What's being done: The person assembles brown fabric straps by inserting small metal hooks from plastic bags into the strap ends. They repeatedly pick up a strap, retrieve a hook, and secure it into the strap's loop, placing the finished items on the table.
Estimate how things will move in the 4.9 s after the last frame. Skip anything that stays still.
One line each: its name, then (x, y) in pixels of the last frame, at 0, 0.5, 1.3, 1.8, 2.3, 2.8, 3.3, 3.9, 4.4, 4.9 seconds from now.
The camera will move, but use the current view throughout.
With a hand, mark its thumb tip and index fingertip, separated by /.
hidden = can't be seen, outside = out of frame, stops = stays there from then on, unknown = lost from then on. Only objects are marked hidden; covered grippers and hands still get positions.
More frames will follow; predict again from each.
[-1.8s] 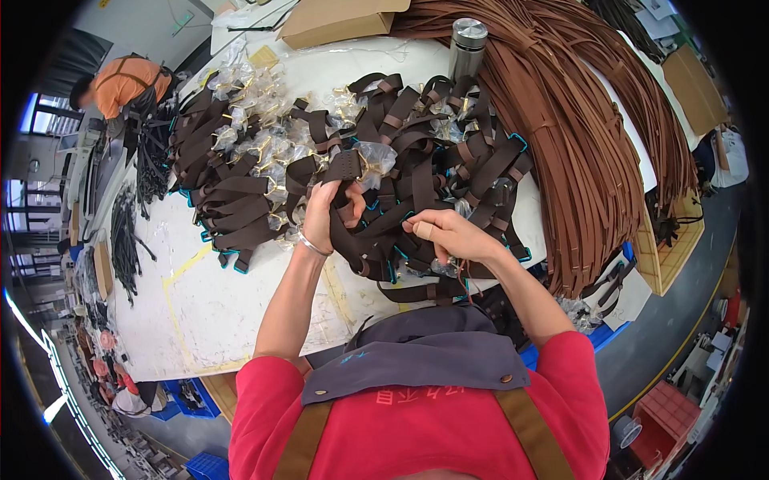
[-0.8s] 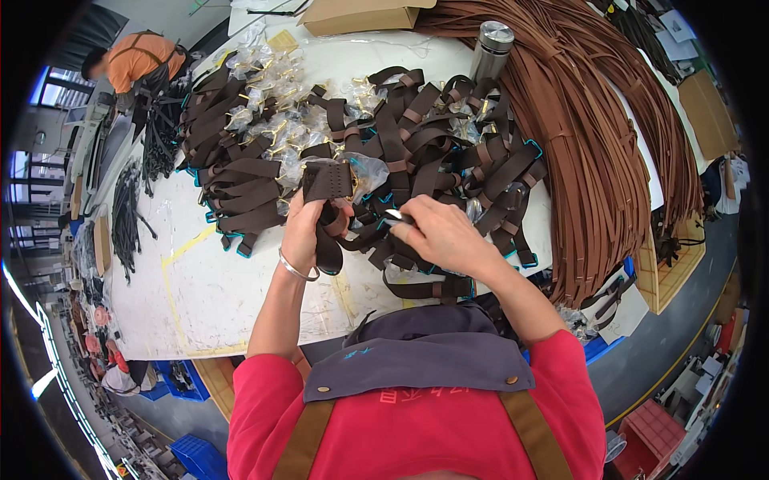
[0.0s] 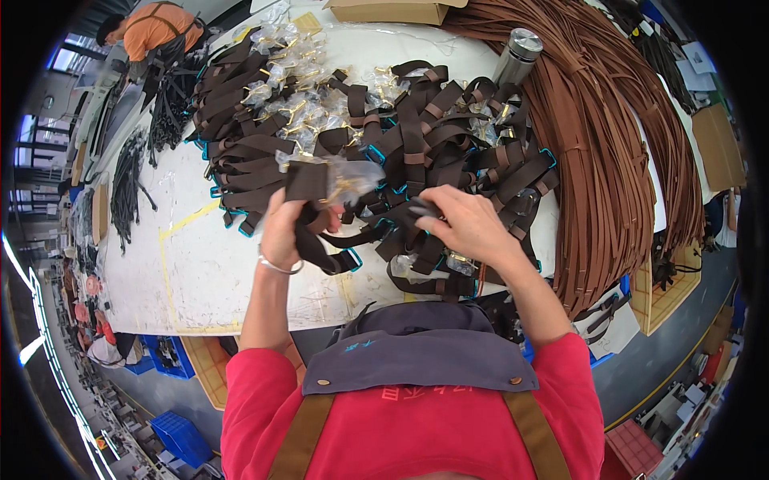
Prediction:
metal thread snips with orange cord: (422, 211) (454, 214) (415, 232) (423, 273) (482, 267) (484, 266) (414, 237) (405, 239) (373, 244) (402, 218)
bunch of brown straps with teal buckles: (309, 224) (313, 312) (327, 306) (235, 302) (261, 261) stops
bunch of brown straps with wrapped gold hooks: (419, 286) (419, 286) (419, 286) (419, 286) (419, 286) (390, 283) (346, 277) (379, 265) (350, 255) (347, 283)
left hand: (308, 192)/(326, 191) (282, 280)/(301, 300) (336, 289)/(335, 280) (235, 269)/(234, 287) (315, 236)/(311, 233) (415, 312)/(419, 304) (391, 259)/(380, 256) (396, 238)/(401, 250) (383, 281)/(382, 278) (348, 251)/(356, 252)
right hand: (428, 221)/(433, 207) (469, 217)/(463, 207) (417, 225)/(400, 237) (427, 266)/(420, 268) (493, 267)/(485, 265) (494, 263)/(483, 265) (417, 237)/(412, 243) (415, 229)/(404, 235) (374, 238)/(371, 250) (405, 214)/(407, 220)

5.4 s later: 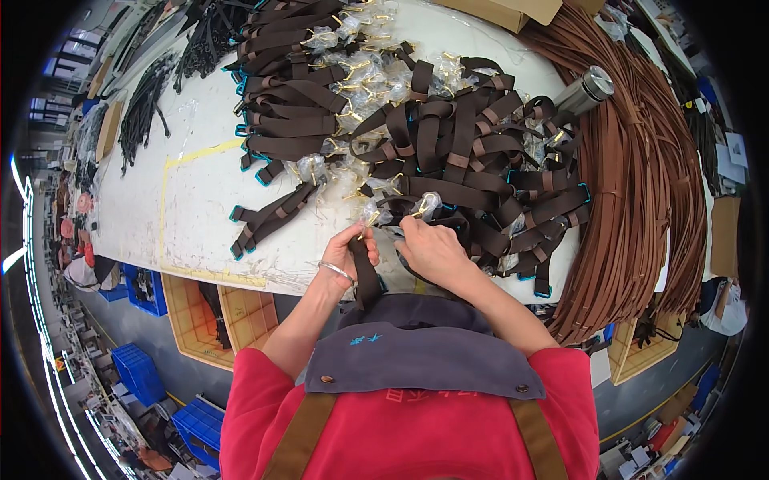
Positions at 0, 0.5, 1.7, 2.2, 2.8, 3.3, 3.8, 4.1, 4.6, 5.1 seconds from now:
metal thread snips with orange cord: (395, 232) (379, 240) (476, 225) (456, 188) (455, 202) (455, 188) (439, 135) (391, 153) (404, 165) (393, 162)
bunch of brown straps with wrapped gold hooks: (364, 264) (362, 267) (400, 226) (366, 233) (318, 224) (387, 106) (349, 197) (346, 206) (342, 188) (312, 205)
left hand: (354, 221)/(366, 234) (347, 225)/(359, 241) (414, 209)/(423, 194) (369, 205)/(369, 195) (320, 202)/(321, 183) (409, 114)/(381, 98) (351, 189)/(367, 169) (347, 188)/(359, 171) (342, 166)/(348, 164) (303, 177)/(306, 194)
right hand: (400, 243)/(412, 231) (392, 246)/(396, 237) (466, 232)/(469, 222) (463, 170)/(437, 180) (457, 202)/(445, 210) (450, 198)/(444, 195) (443, 118)/(420, 135) (383, 145)/(382, 166) (404, 171)/(397, 163) (397, 171)/(404, 159)

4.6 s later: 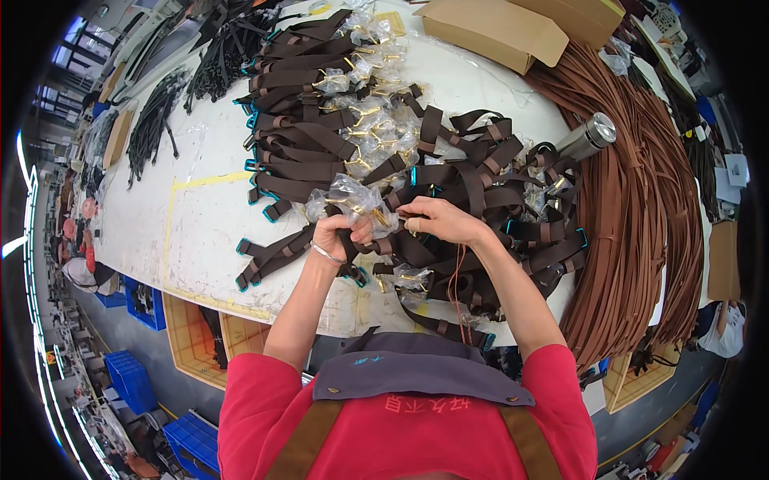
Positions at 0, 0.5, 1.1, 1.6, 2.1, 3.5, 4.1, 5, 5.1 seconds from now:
metal thread snips with orange cord: (408, 215) (398, 212) (372, 202) (398, 243) (452, 205) (408, 213) (391, 235) (450, 287) (446, 283)
bunch of brown straps with wrapped gold hooks: (348, 238) (314, 254) (313, 272) (323, 256) (363, 266) (322, 273) (295, 288) (265, 248) (262, 252)
left hand: (349, 216)/(355, 214) (311, 224)/(314, 239) (321, 250)/(332, 224) (327, 219)/(344, 228) (366, 257)/(379, 246) (338, 266)/(329, 257) (299, 270)/(296, 264) (317, 229)/(308, 220) (336, 210)/(325, 204)
right hand: (408, 222)/(402, 212) (402, 222)/(408, 209) (383, 211)/(383, 200) (392, 250)/(393, 236) (440, 198)/(426, 200) (418, 222)/(420, 215) (408, 242)/(407, 235) (448, 299)/(444, 280) (445, 296)/(440, 278)

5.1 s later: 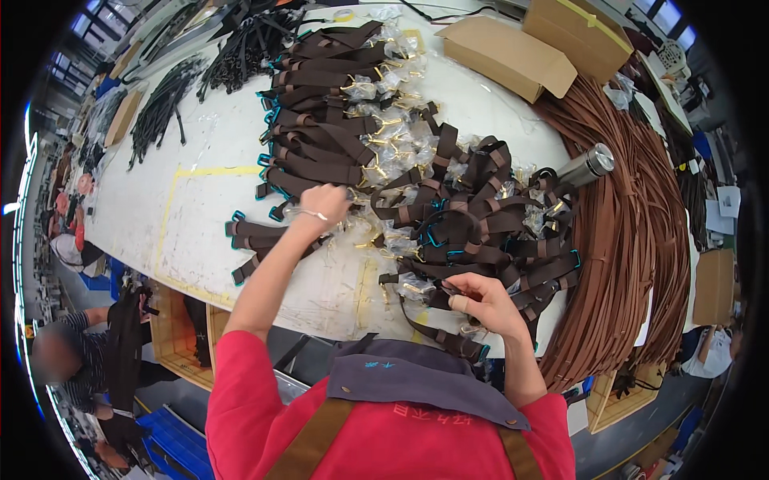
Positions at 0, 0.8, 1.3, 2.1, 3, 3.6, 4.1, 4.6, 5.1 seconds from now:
metal thread snips with orange cord: (453, 289) (401, 190) (405, 222) (424, 263) (473, 193) (386, 171) (398, 207) (386, 195) (395, 186)
brown strap with teal buckle and gold hook: hidden (364, 227) (306, 217) (256, 207) (241, 212) stops
brown strap with teal buckle and gold hook: hidden hidden hidden hidden (394, 184) (363, 235) (336, 237) (353, 263) (338, 273)
left hand: (345, 214)/(334, 207) (354, 206)/(356, 207) (295, 177)/(307, 176) (263, 222)/(262, 209) (342, 188)/(349, 175) (365, 242)/(369, 205) (338, 248)/(340, 202) (359, 287)/(373, 231) (356, 288)/(369, 234)
right hand: (452, 301)/(448, 284) (402, 187)/(396, 189) (404, 231)/(398, 221) (432, 272)/(424, 257) (479, 191)/(464, 183) (384, 173)/(377, 176) (402, 218)/(402, 191) (394, 203)/(387, 184) (399, 189)/(401, 175)

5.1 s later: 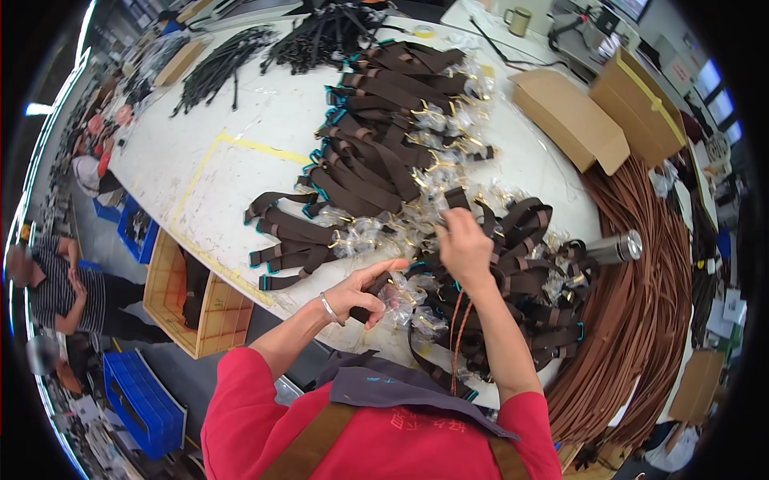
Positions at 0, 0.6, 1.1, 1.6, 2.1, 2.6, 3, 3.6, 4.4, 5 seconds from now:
metal thread snips with orange cord: (441, 223) (442, 230) (455, 209) (515, 212) (449, 311) (489, 308) (513, 332) (536, 256) (452, 282) (483, 316)
brown strap with teal buckle and gold hook: (370, 295) (360, 312) (351, 333) (288, 344) (343, 344) (257, 212) (305, 193) stops
folded brown straps with wrapped gold hooks: hidden hidden hidden hidden hidden (471, 241) (485, 229) (456, 279) (425, 267) (479, 221)
left hand: (379, 312)/(404, 262) (385, 309)/(406, 262) (376, 316)/(391, 260) (286, 288)/(302, 281) (356, 307)/(365, 303) (312, 210)/(299, 194) (474, 239)/(461, 229) (424, 265)/(438, 264) (403, 252)/(422, 249) (485, 224)/(483, 210)
right hand: (444, 227)/(450, 215) (440, 234)/(439, 217) (450, 213)/(460, 195) (495, 216)/(505, 219) (441, 311)/(435, 299) (480, 305)/(471, 294) (502, 328)/(501, 316) (551, 244)/(519, 240) (452, 288)/(448, 282) (485, 321)/(482, 308)

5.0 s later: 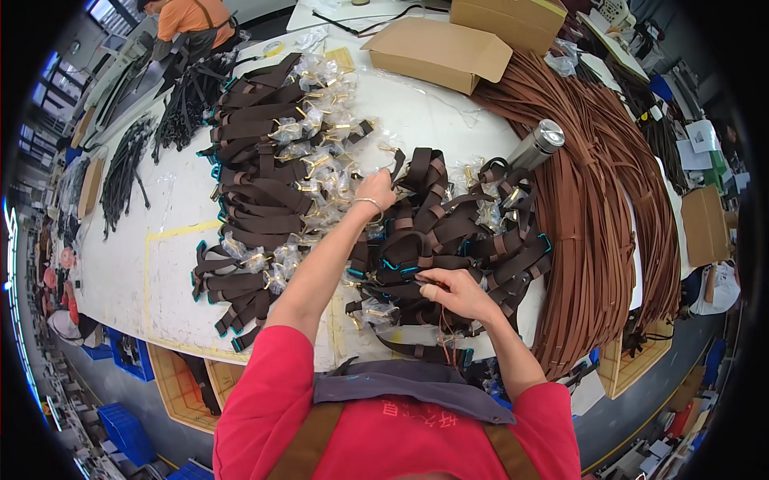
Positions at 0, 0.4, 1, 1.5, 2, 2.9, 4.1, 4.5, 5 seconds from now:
metal thread snips with orange cord: (427, 282) (442, 256) (407, 253) (394, 245) (371, 252) (424, 228) (386, 254) (418, 273) (415, 189)
folded brown straps with wrapped gold hooks: (379, 198) (329, 292) (338, 283) (321, 277) (316, 294) (307, 307) (327, 282) (335, 250) (360, 224)
left hand: (398, 195)/(390, 184) (340, 294)/(352, 279) (355, 283)/(355, 273) (295, 234)/(309, 228) (292, 267)/(309, 262) (312, 302)/(314, 282) (311, 252)/(325, 240) (344, 236)/(343, 214) (377, 215)/(371, 208)
right hand: (429, 285)/(423, 275) (430, 261)/(421, 248) (411, 253)/(397, 254) (393, 245)/(383, 244) (382, 257)/(382, 249) (422, 239)/(435, 238) (389, 264)/(385, 249) (418, 278)/(417, 264) (414, 200)/(412, 188)

